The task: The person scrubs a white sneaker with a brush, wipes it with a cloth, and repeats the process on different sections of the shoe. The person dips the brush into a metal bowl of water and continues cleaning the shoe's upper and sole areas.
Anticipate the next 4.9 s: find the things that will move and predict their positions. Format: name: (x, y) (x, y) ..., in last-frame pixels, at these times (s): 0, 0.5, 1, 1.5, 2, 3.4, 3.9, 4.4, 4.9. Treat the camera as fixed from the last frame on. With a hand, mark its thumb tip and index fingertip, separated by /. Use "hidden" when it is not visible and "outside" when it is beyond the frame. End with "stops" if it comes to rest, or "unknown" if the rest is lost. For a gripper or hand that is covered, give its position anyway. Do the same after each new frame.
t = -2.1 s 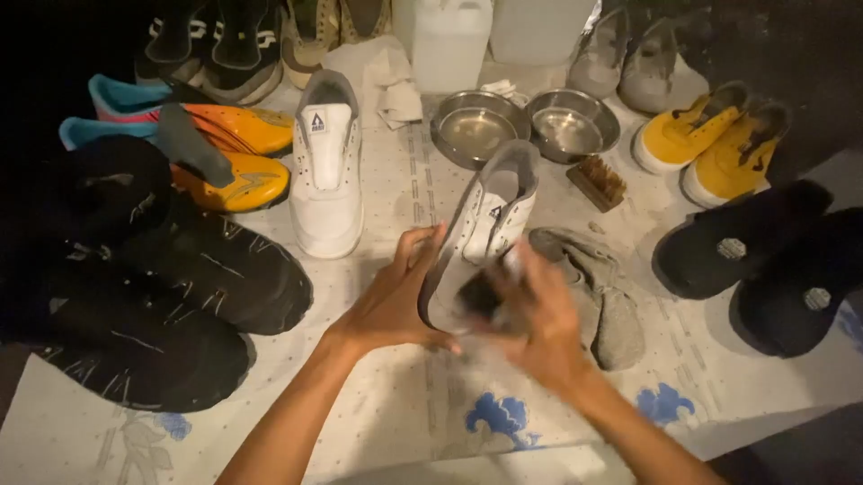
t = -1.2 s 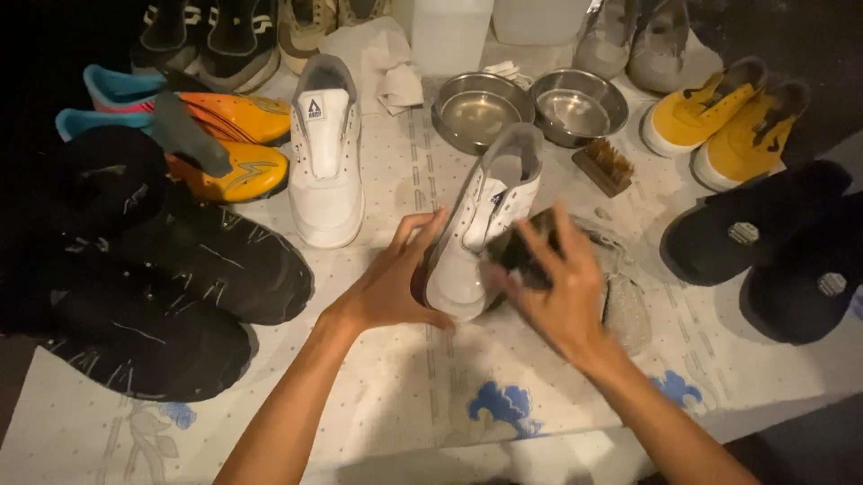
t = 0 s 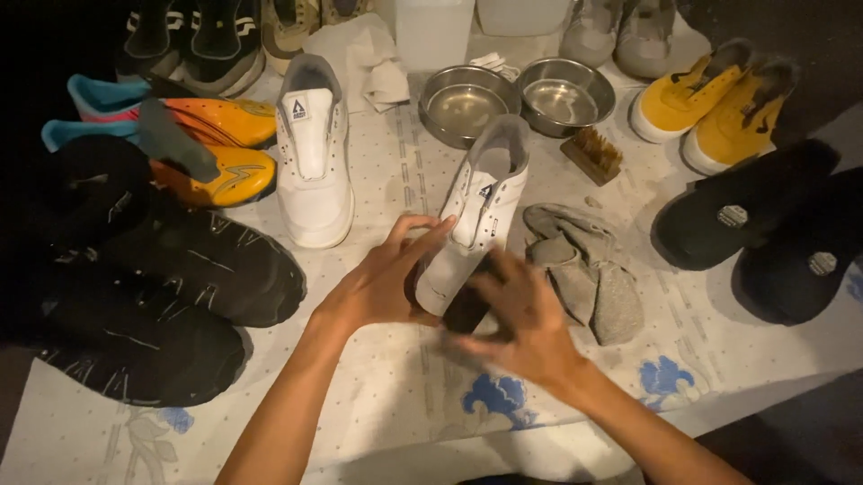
white sneaker: (472, 216) (472, 211) (471, 210) (445, 203) (421, 227) (411, 208) (418, 218) stops
black scrubbing brush: (472, 299) (498, 260) (459, 281) (462, 281) (456, 305) (432, 269) (436, 273) (442, 269) (454, 263)
left hand: (439, 333)/(455, 222) (430, 314)/(448, 228) (420, 318)/(445, 234) (425, 320)/(418, 238) (447, 349)/(400, 284) (420, 315)/(395, 238) (407, 316)/(391, 240) (413, 334)/(393, 241) (419, 334)/(395, 241)
right hand: (460, 317)/(499, 255) (470, 283)/(500, 238) (433, 319)/(453, 265) (449, 319)/(457, 264) (446, 361)/(428, 307) (426, 319)/(413, 260) (435, 310)/(426, 253) (432, 311)/(428, 251) (437, 300)/(445, 247)

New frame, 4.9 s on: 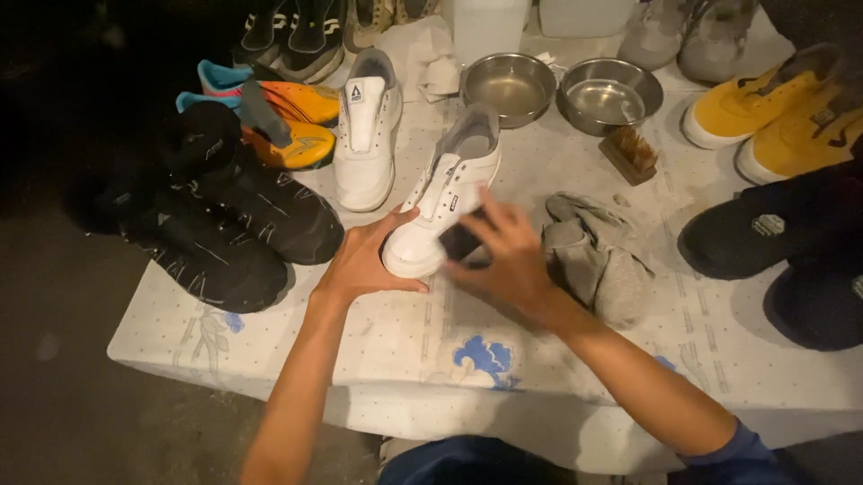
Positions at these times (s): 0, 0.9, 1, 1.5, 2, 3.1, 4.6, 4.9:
black scrubbing brush: (465, 234) (474, 224) (482, 215) (469, 210) (430, 246) (458, 218) (464, 215) (468, 223)
left hand: (426, 292)/(417, 209) (426, 291)/(418, 208) (428, 291)/(419, 209) (426, 289)/(416, 210) (430, 287)/(408, 192) (447, 291)/(406, 187) (457, 287)/(401, 189) (460, 290)/(396, 187)
right hand: (446, 266)/(459, 219) (459, 256)/(455, 215) (465, 241)/(469, 200) (448, 242)/(459, 199) (412, 288)/(405, 236) (437, 245)/(456, 203) (439, 239)/(456, 201) (443, 242)/(463, 206)

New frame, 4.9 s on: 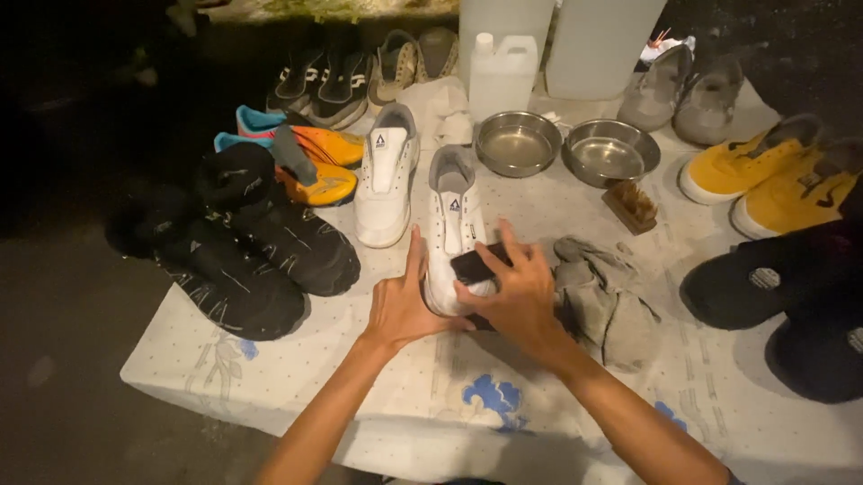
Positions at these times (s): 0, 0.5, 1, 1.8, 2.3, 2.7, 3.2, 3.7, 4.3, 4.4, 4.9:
white sneaker: (454, 229) (454, 228) (454, 230) (455, 250) stops
black scrubbing brush: (481, 263) (472, 270) (487, 265) (490, 231) (483, 232) (483, 249) (501, 238) (505, 241) (517, 238) (496, 264) (511, 233)
left hand: (472, 327)/(415, 226) (462, 312)/(418, 229) (475, 321)/(451, 249) (435, 335)/(436, 267) (431, 335)/(438, 270) (429, 335)/(436, 269) (432, 335)/(437, 269) (429, 332)/(436, 265) (427, 333)/(432, 267) stops
right hand: (457, 279)/(478, 247) (455, 297)/(469, 258) (480, 303)/(472, 253) (476, 260)/(481, 223) (467, 263)/(469, 225) (467, 287)/(467, 240) (478, 261)/(499, 221) (483, 267)/(503, 227) (493, 263)/(511, 229) (476, 295)/(488, 255) (486, 268)/(506, 225)

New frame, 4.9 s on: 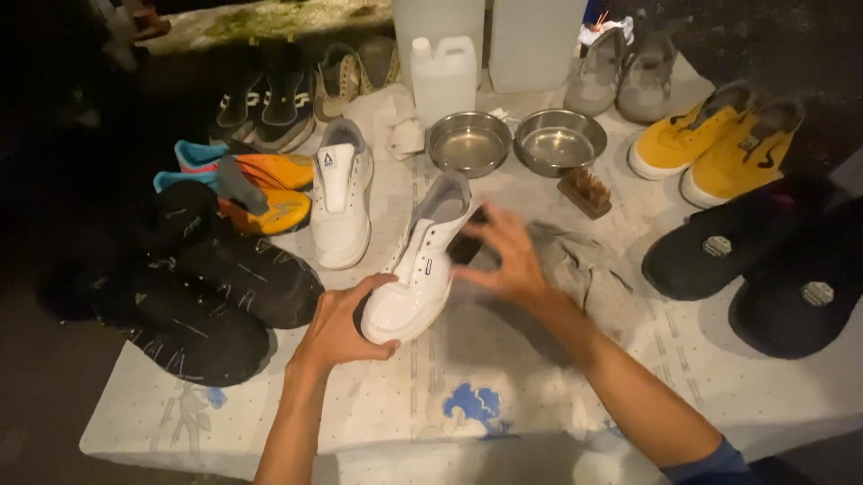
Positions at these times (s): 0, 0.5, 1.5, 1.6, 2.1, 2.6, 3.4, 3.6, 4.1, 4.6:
black scrubbing brush: (469, 237) (466, 226) (467, 222) (456, 232) (458, 227) (451, 236) (456, 240) (455, 245) (455, 243) (470, 219)
left hand: (392, 352)/(394, 282) (405, 315)/(380, 243) (380, 228)/(425, 208) (366, 226)/(417, 207) (355, 229)/(417, 210) (360, 230)/(423, 209) (364, 236)/(417, 208) (359, 230)/(422, 198) (365, 235)/(418, 206) (378, 243)/(423, 207)
right hand: (450, 276)/(463, 230) (441, 251)/(462, 214) (445, 249)/(460, 205) (438, 269)/(446, 222) (439, 255)/(448, 212) (429, 267)/(433, 222) (436, 269)/(445, 229) (438, 275)/(445, 234) (434, 268)/(444, 225) (448, 239)/(472, 201)

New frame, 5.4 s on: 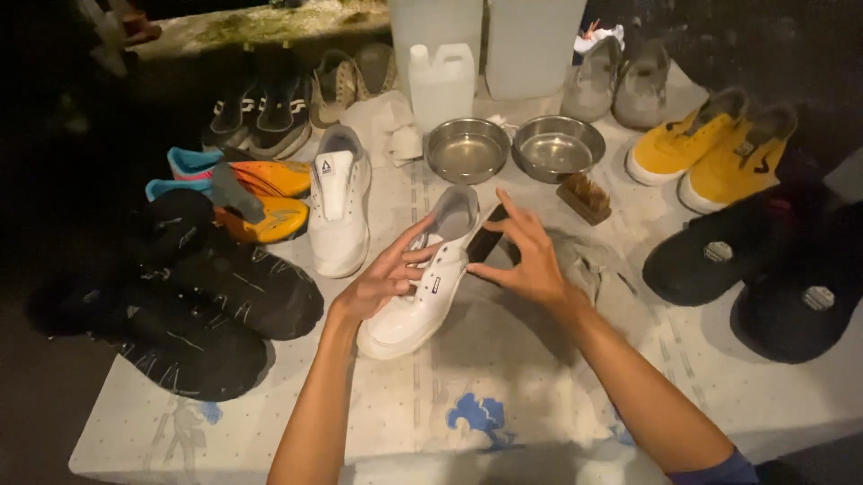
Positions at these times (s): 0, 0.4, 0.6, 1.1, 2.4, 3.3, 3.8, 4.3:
black scrubbing brush: (487, 234) (476, 268) (489, 243) (490, 240) (485, 250) (515, 229) (520, 224) (519, 235)
left hand: (407, 292)/(429, 221) (401, 289)/(433, 222) (403, 287)/(436, 222) (402, 282)/(437, 223) (378, 273)/(430, 224) (386, 287)/(426, 230) (385, 287)/(429, 233) (391, 293)/(432, 237)
right hand: (466, 264)/(483, 226) (457, 299)/(468, 259) (470, 273)/(486, 237) (467, 268)/(486, 233) (461, 277)/(475, 232) (494, 249)/(509, 211) (500, 246)/(513, 205) (502, 241)/(507, 212)

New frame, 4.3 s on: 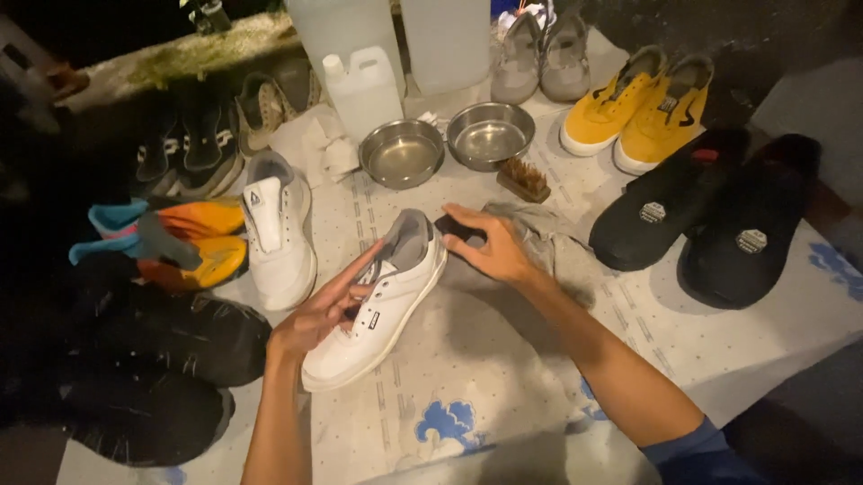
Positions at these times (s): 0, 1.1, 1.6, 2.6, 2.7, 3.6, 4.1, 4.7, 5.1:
black scrubbing brush: (460, 230) (453, 239) (451, 240) (458, 246) (454, 236) (448, 239) (454, 236) (437, 258) (438, 262)
left hand: (332, 317)/(374, 249) (336, 316)/(373, 256) (343, 314)/(380, 250) (346, 310)/(379, 260) (345, 311)/(379, 260) (347, 299)/(385, 250) (344, 298)/(386, 250) stops
right hand: (444, 240)/(444, 210) (448, 237)/(447, 217) (446, 236)/(453, 214) (449, 239)/(455, 231) (446, 226)/(448, 222) (438, 233)/(447, 211) (445, 225)/(466, 212) (420, 254)/(448, 230) (431, 259)/(454, 235)

